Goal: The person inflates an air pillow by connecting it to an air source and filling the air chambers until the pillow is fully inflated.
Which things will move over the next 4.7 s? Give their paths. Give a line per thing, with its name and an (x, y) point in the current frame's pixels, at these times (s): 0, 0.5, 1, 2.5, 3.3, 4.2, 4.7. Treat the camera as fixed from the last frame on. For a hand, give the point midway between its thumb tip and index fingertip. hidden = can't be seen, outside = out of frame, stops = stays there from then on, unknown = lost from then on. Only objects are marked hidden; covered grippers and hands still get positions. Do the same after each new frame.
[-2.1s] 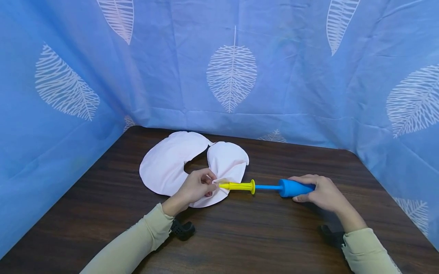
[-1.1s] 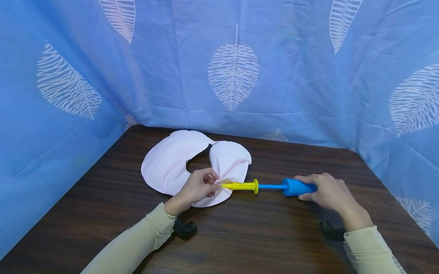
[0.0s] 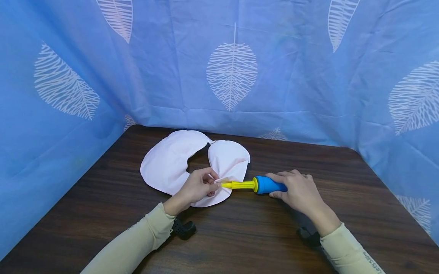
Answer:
blue and yellow hand pump: (263, 185) (289, 184) (299, 183) (263, 188) (294, 188) (264, 188) (274, 189)
right hand: (273, 184) (303, 184) (315, 184) (275, 187) (308, 187) (275, 189) (287, 190)

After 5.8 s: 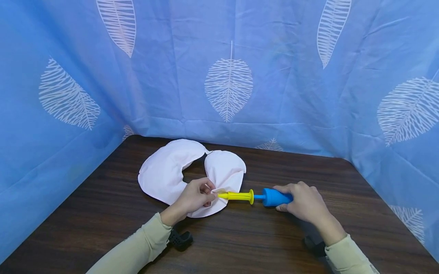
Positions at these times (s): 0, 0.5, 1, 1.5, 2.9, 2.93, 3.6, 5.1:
blue and yellow hand pump: (268, 197) (261, 198) (283, 197) (289, 197) (290, 196) (292, 196) (274, 196) (290, 194)
right hand: (280, 198) (272, 199) (298, 198) (303, 198) (305, 195) (307, 195) (287, 196) (303, 194)

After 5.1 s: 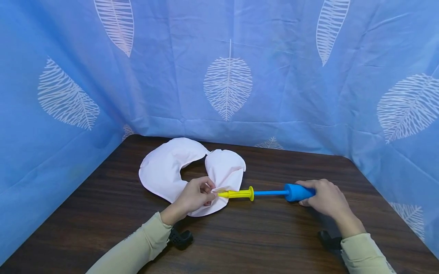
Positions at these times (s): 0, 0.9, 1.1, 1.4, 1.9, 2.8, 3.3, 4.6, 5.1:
blue and yellow hand pump: (289, 193) (261, 196) (264, 195) (279, 193) (292, 192) (260, 196) (279, 194) (263, 199) (271, 199)
right hand: (303, 192) (271, 195) (276, 195) (293, 193) (306, 191) (270, 196) (293, 194) (271, 198) (288, 200)

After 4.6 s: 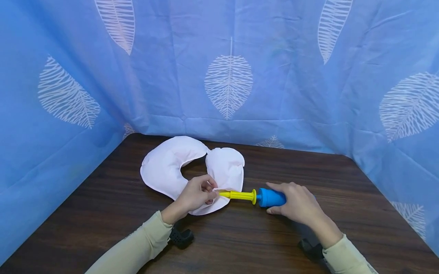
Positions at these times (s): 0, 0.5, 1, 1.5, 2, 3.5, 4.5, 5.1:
blue and yellow hand pump: (264, 198) (272, 198) (295, 196) (277, 196) (262, 197) (294, 197) (260, 195) (261, 196)
right hand: (272, 197) (289, 199) (314, 197) (295, 198) (278, 198) (316, 197) (277, 196) (278, 196)

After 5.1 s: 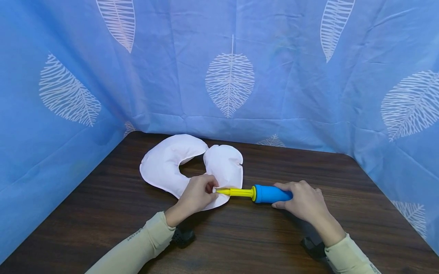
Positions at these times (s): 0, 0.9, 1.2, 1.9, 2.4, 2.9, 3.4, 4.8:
blue and yellow hand pump: (261, 194) (288, 194) (285, 194) (262, 193) (283, 194) (293, 195) (263, 194) (297, 193)
right hand: (278, 195) (311, 194) (305, 194) (279, 193) (306, 194) (315, 196) (283, 196) (321, 193)

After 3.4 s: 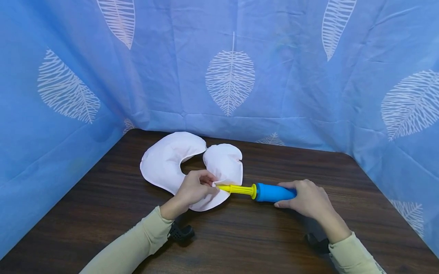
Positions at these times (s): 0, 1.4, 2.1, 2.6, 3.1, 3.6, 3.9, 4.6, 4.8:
blue and yellow hand pump: (262, 193) (296, 192) (261, 189) (264, 190) (292, 190) (295, 190) (283, 190) (262, 190) (267, 189)
right hand: (282, 194) (321, 192) (283, 189) (288, 191) (319, 189) (322, 190) (308, 191) (282, 191) (290, 191)

